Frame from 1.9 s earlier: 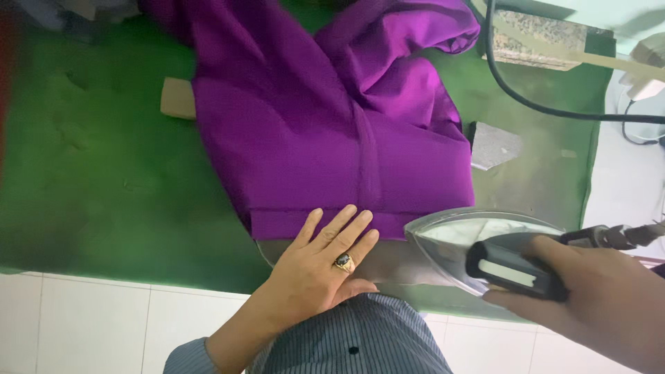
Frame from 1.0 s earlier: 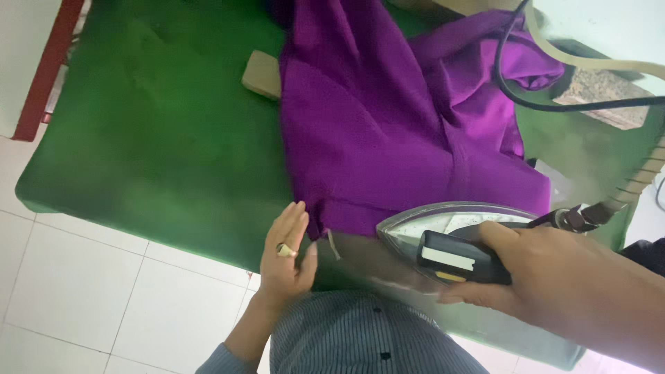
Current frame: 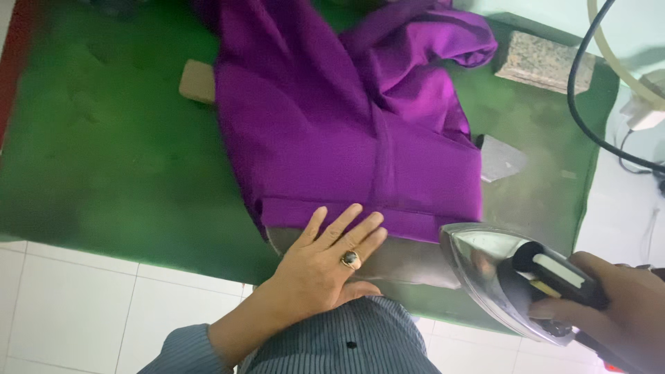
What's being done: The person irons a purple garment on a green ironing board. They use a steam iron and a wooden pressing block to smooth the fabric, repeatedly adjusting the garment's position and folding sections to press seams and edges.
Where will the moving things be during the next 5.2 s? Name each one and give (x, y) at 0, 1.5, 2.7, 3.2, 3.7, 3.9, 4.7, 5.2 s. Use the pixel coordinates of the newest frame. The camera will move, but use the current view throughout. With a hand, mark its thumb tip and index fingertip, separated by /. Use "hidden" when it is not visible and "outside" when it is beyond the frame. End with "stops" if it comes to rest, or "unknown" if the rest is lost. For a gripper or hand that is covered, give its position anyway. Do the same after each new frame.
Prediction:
steam iron with black handle: (525, 283) (438, 232) (384, 227) (358, 221) (437, 233) (480, 253) (560, 285) (562, 131)
wooden pressing block: (198, 82) (198, 82) (198, 82) (131, 168) (284, 189) (276, 210) (409, 226) (451, 242)
left hand: (382, 292)/(384, 233) (329, 279)/(298, 215) (227, 130)/(201, 80) (157, 188)/(128, 158) (283, 230)/(293, 180) (296, 246)/(320, 219) (419, 264)/(456, 238) (475, 263)/(505, 237)
right hand: (535, 306)/(571, 310) (415, 277)/(463, 262) (324, 270)/(379, 243) (292, 277)/(351, 244) (400, 284)/(443, 253) (471, 301)/(504, 267) (592, 281)/(599, 279) (616, 68)/(596, 100)

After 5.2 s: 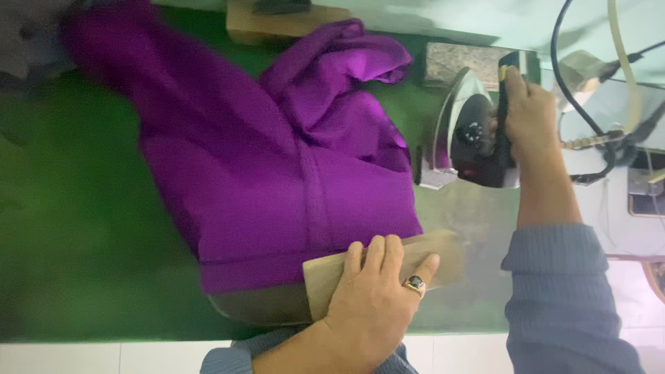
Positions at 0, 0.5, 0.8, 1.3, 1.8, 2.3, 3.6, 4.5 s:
purple garment: (275, 161) (275, 161) (275, 161) (285, 169) (272, 148) (289, 155) (300, 169) (313, 161)
steam iron with black handle: (483, 130) (467, 121) stops
wooden pressing block: (382, 272) (380, 270) (68, 241) (70, 272) stops
left hand: (411, 289)/(436, 256) (406, 288)/(423, 264) (100, 264)/(60, 233) (202, 313)/(193, 300) (219, 265)/(212, 257) (120, 276)/(123, 261) (155, 299)/(171, 289) (207, 219)/(213, 192)
right hand: (510, 68)/(501, 99) (488, 63)/(498, 69) (404, 258)/(389, 248) (299, 286)/(289, 268) (365, 240)/(343, 229) (424, 243)/(415, 230) (431, 266)/(427, 247) (420, 183)/(420, 188)

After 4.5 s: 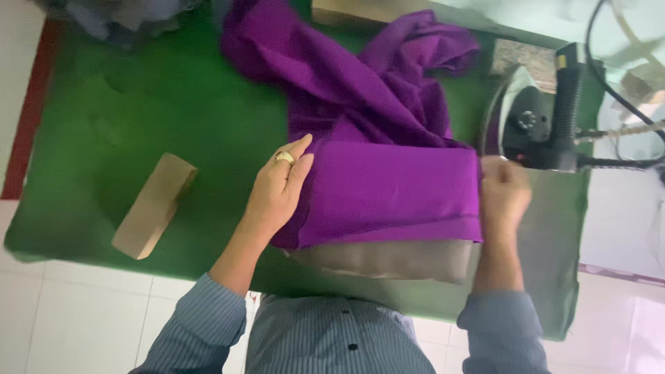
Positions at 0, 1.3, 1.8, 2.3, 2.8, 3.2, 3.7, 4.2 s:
purple garment: (374, 140) (356, 100) (290, 146) (346, 165) (352, 167) (319, 165) (319, 162) (335, 169)
left hand: (306, 159)/(309, 139) (248, 188)/(246, 160) (282, 294)/(274, 287) (419, 331)/(438, 321) (286, 203)/(292, 184) (192, 202)/(208, 185) (465, 165)/(462, 154) (398, 260)/(410, 247)
right hand: (482, 169)/(480, 176) (466, 111)/(471, 79) (357, 92)/(354, 89) (481, 142)/(476, 131) (391, 270)/(402, 259) (361, 276)/(373, 254) (417, 279)/(424, 267) (422, 251)/(439, 247)

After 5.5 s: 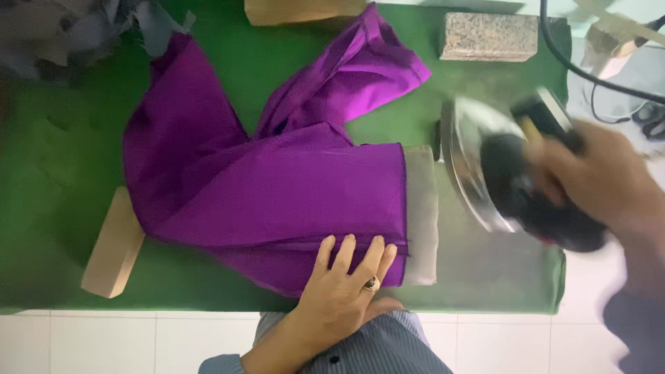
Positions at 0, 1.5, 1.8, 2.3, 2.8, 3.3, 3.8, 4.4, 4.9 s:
steam iron with black handle: (519, 171) (344, 243) (305, 237) (278, 237) (274, 245) (379, 248) (413, 297) (447, 252) (363, 246)
left hand: (405, 306)/(391, 251) (226, 263)/(213, 235) (211, 231)/(220, 223) (176, 248)/(173, 236) (380, 294)/(394, 283) (273, 317)/(279, 314) (392, 201)/(425, 176) (344, 178)/(355, 138) (283, 276)/(246, 203)
right hand: (518, 140)/(540, 181) (294, 300)/(344, 277) (241, 288)/(300, 268) (198, 289)/(255, 260) (206, 310)/(264, 268) (342, 307)/(386, 287) (381, 347)/(423, 335) (429, 305)/(470, 267) (319, 309)/(370, 275)

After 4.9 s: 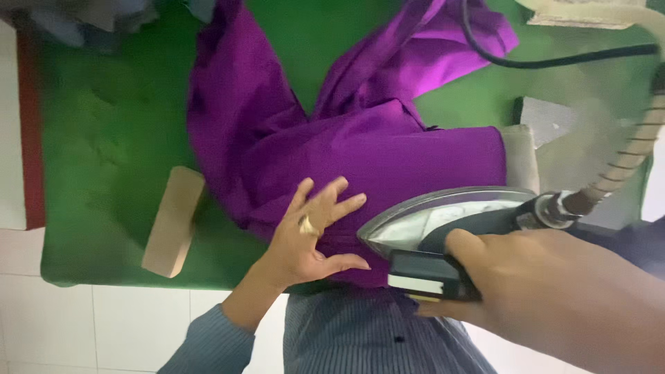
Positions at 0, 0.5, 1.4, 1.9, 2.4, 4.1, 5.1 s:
purple garment: (338, 151) (338, 151) (338, 151) (338, 151) (338, 151) (338, 151) (346, 162)
steam iron with black handle: (452, 239) (375, 232) (413, 232) (514, 255) (558, 263) (600, 71) (600, 71)
wooden pressing block: (173, 221) (172, 221) (284, 211) (320, 230) (373, 231) (426, 244) (153, 231)
left hand: (369, 269)/(343, 194) (216, 213)/(185, 185) (278, 270)/(265, 224) (364, 274)/(390, 246) (424, 269)/(459, 245) (458, 267)/(499, 243) (267, 243)/(266, 211)
right hand: (425, 311)/(484, 278) (320, 298)/(382, 271) (368, 285)/(430, 264) (498, 279)/(546, 262) (560, 273)/(590, 267) outside (474, 102)/(479, 110)

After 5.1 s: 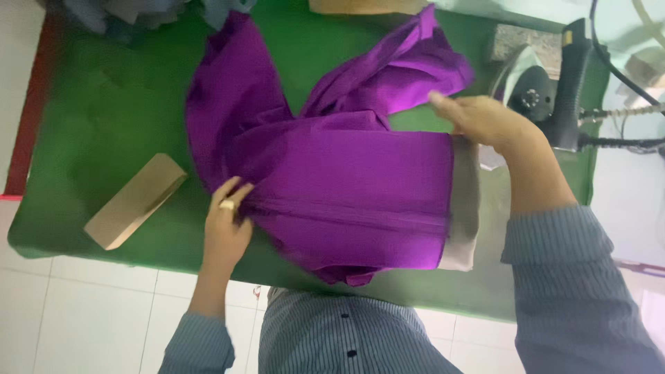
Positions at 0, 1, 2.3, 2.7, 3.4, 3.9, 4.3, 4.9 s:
purple garment: (327, 161) (363, 145) (360, 134) (359, 133) (358, 108) (358, 102) (370, 107) (387, 112)
left hand: (244, 218)/(248, 186) (300, 249)/(308, 222) (328, 229)/(341, 208) (335, 206)/(342, 207) (253, 162)/(255, 173) (298, 178)/(308, 171) (398, 220)/(402, 183) (390, 203)/(404, 188)
right hand: (429, 98)/(438, 114) (485, 197)/(496, 205) (439, 244)/(443, 217) (377, 230)/(388, 199) (391, 188)/(405, 187) (393, 181)/(407, 179) (513, 232)/(514, 230) (487, 202)/(509, 200)

